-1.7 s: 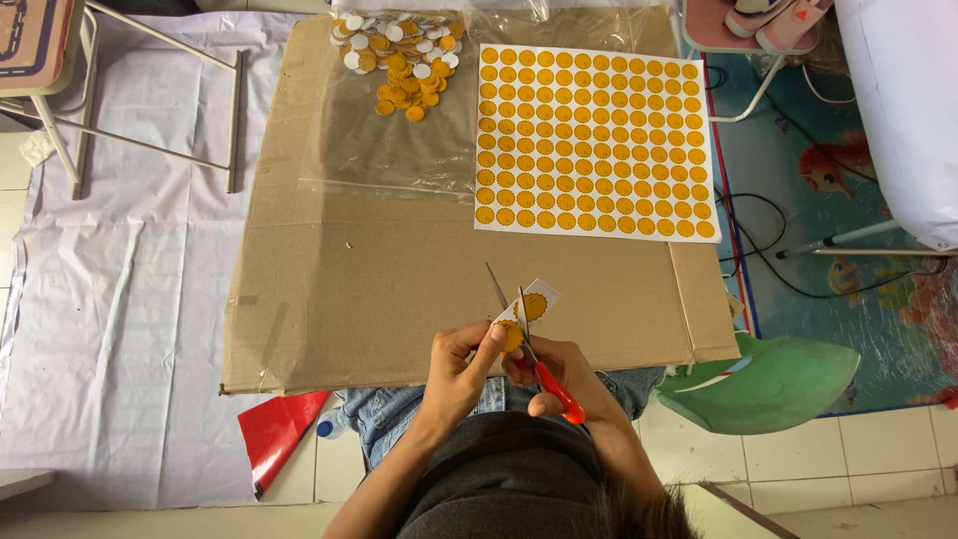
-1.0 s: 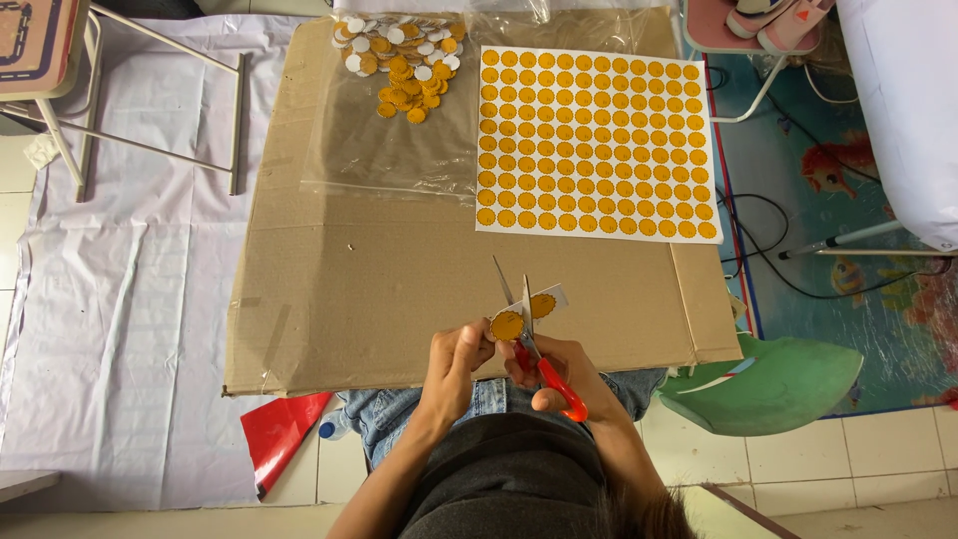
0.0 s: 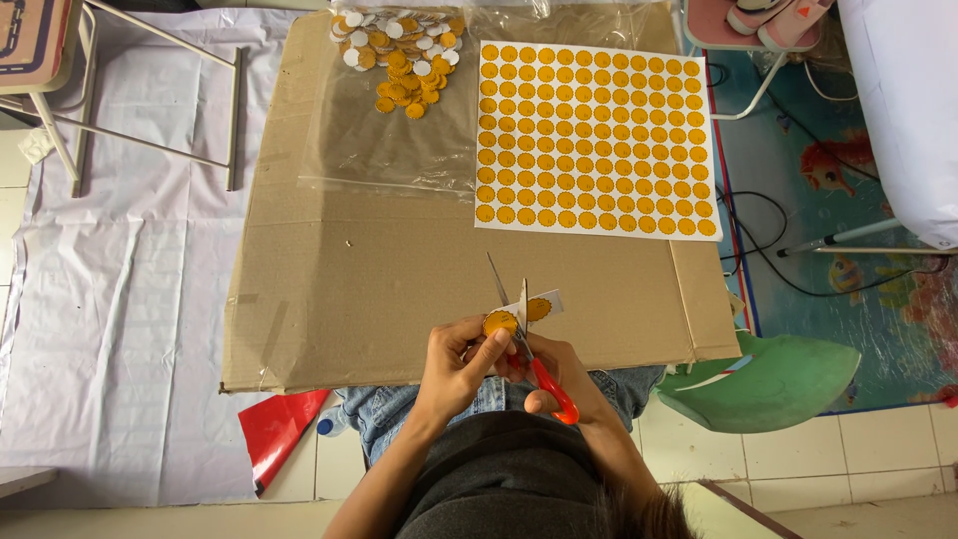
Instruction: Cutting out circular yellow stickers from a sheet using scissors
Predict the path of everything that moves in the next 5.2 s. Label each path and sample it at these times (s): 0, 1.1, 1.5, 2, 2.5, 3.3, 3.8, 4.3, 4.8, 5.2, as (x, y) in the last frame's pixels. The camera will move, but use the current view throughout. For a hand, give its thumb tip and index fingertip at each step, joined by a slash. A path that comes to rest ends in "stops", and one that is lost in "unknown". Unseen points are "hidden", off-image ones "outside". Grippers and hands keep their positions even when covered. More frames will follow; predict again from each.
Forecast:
left hand: (520, 331)/(522, 361) (507, 335)/(503, 366) (505, 341)/(502, 369) (506, 341)/(502, 371) (515, 338)/(515, 369) stops
right hand: (518, 409)/(501, 363) (530, 421)/(512, 382) (538, 425)/(521, 391) (540, 424)/(527, 391) (534, 425)/(521, 390) (534, 425)/(517, 376) (528, 424)/(513, 373) (524, 415)/(511, 372) stops

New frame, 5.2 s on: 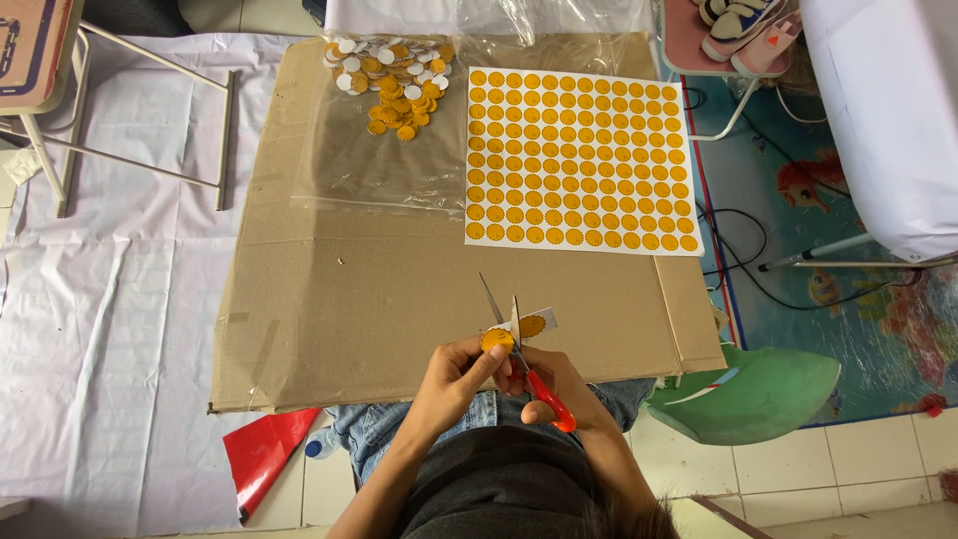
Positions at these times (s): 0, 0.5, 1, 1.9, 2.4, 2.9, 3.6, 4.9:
left hand: (508, 345)/(512, 379) (492, 345)/(489, 369) (478, 334)/(484, 343) (491, 347)/(487, 349) (487, 342)/(485, 359) (511, 358)/(498, 358) (513, 347)/(501, 364) (508, 337)/(508, 366)
right hand: (515, 421)/(503, 382) (511, 422)/(500, 385) (509, 425)/(498, 390) (513, 432)/(497, 399) (513, 435)/(498, 401) (516, 427)/(498, 388) (519, 420)/(496, 364) (515, 415)/(499, 373)

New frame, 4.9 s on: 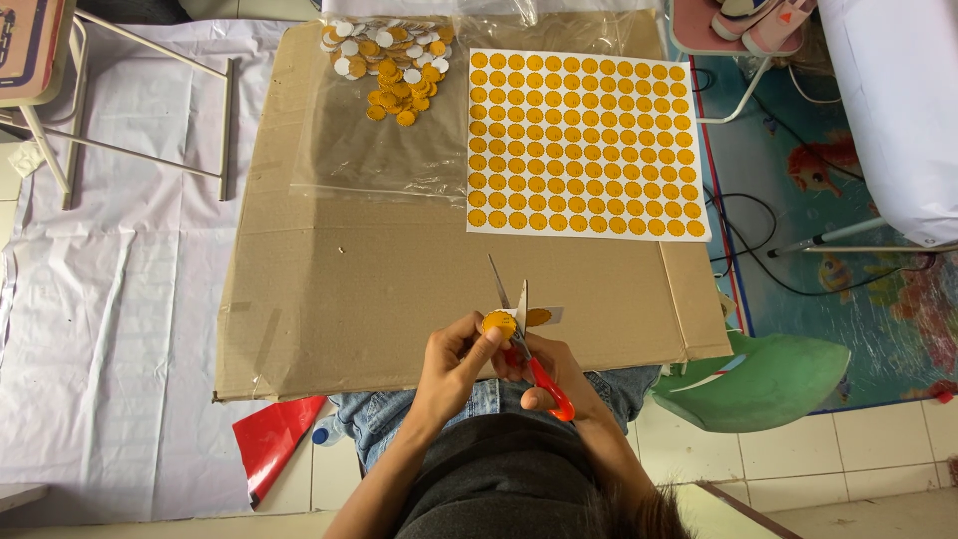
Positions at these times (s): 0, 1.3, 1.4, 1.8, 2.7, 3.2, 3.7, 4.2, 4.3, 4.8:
left hand: (508, 329)/(508, 357) (494, 334)/(476, 361) (494, 335)/(478, 362) (500, 339)/(487, 366) stops
right hand: (516, 407)/(499, 364) (524, 414)/(506, 375) (525, 415)/(509, 377) (543, 422)/(519, 381) (543, 425)/(527, 392) (535, 421)/(523, 388) (530, 416)/(519, 386) (524, 416)/(515, 384) stops

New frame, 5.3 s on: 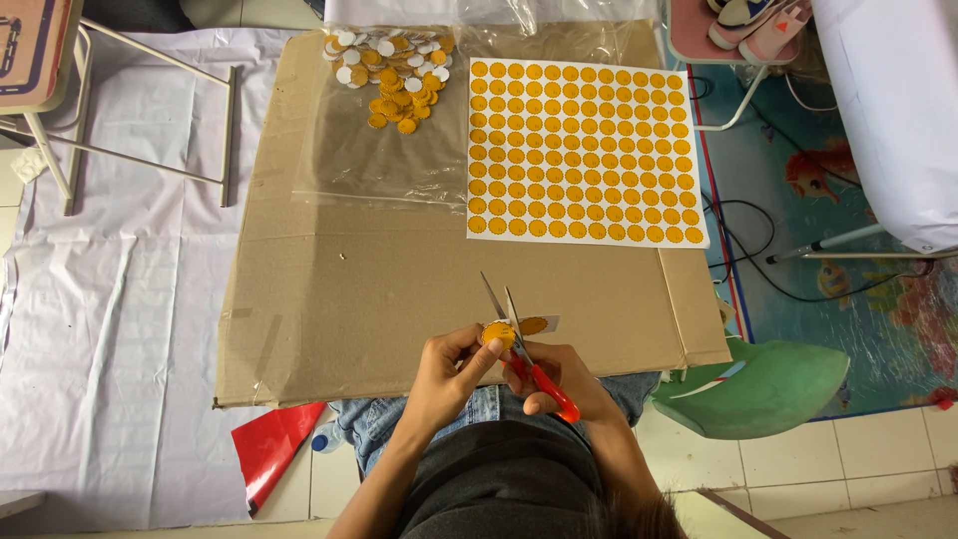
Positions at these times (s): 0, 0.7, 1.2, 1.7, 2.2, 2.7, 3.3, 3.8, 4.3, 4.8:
left hand: (502, 343)/(487, 370) (515, 349)/(501, 376) (508, 340)/(487, 373) (505, 335)/(485, 370) (514, 342)/(494, 375) (511, 335)/(497, 372) (510, 331)/(512, 364) (511, 334)/(496, 375) stops
right hand: (517, 412)/(514, 390) (514, 399)/(509, 371) (509, 402)/(507, 380) (507, 405)/(501, 383) (508, 400)/(502, 368) (504, 405)/(498, 372) (508, 401)/(499, 371) (515, 415)/(502, 378) (520, 420)/(509, 386) (530, 427)/(522, 394)

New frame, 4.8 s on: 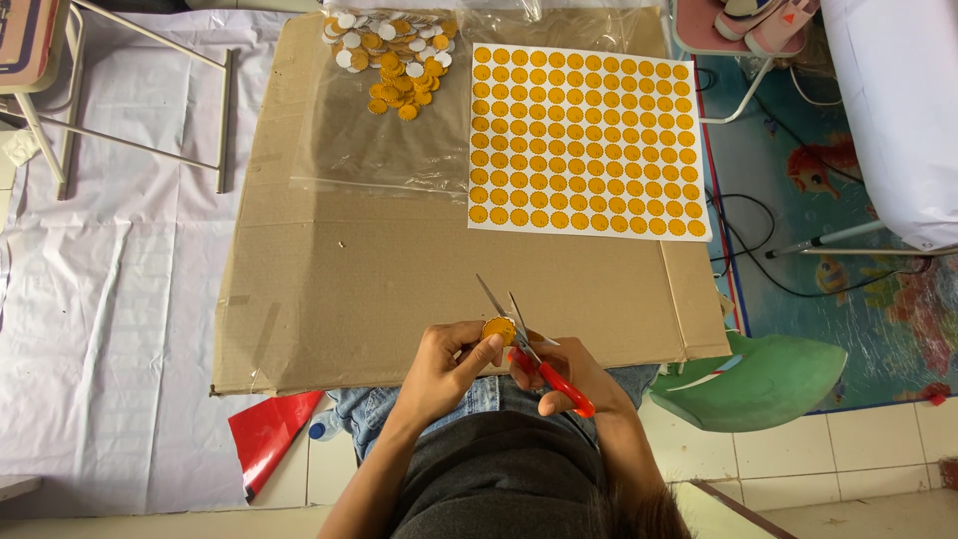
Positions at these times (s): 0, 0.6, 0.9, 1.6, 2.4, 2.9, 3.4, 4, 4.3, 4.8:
right hand: (532, 422)/(523, 388) (542, 423)/(536, 395) (543, 424)/(540, 395) (540, 422)/(536, 393) (519, 409)/(518, 385) (517, 409)/(517, 385) stops

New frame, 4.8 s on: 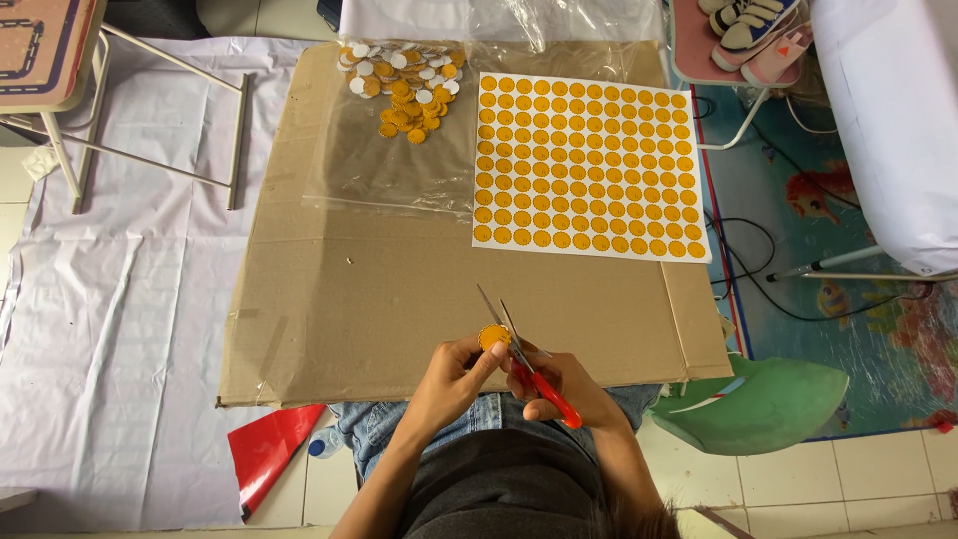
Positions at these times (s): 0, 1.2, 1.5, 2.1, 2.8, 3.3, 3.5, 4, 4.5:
paper strip with two yellow stickers: (498, 338) (505, 333) (504, 333) (502, 335) (508, 335) (512, 335) stops
left hand: (506, 343)/(507, 374) (518, 342)/(510, 378) (518, 341)/(514, 378) (509, 342)/(509, 379) (516, 344)/(519, 379) (521, 343)/(532, 375) stops
right hand: (516, 421)/(513, 393) (527, 424)/(501, 334) (528, 432)/(518, 306) (516, 434)/(515, 298) (522, 429)/(512, 306) (523, 423)/(514, 315) (523, 422)/(512, 313) (518, 420)/(499, 342) (518, 417)/(499, 356)

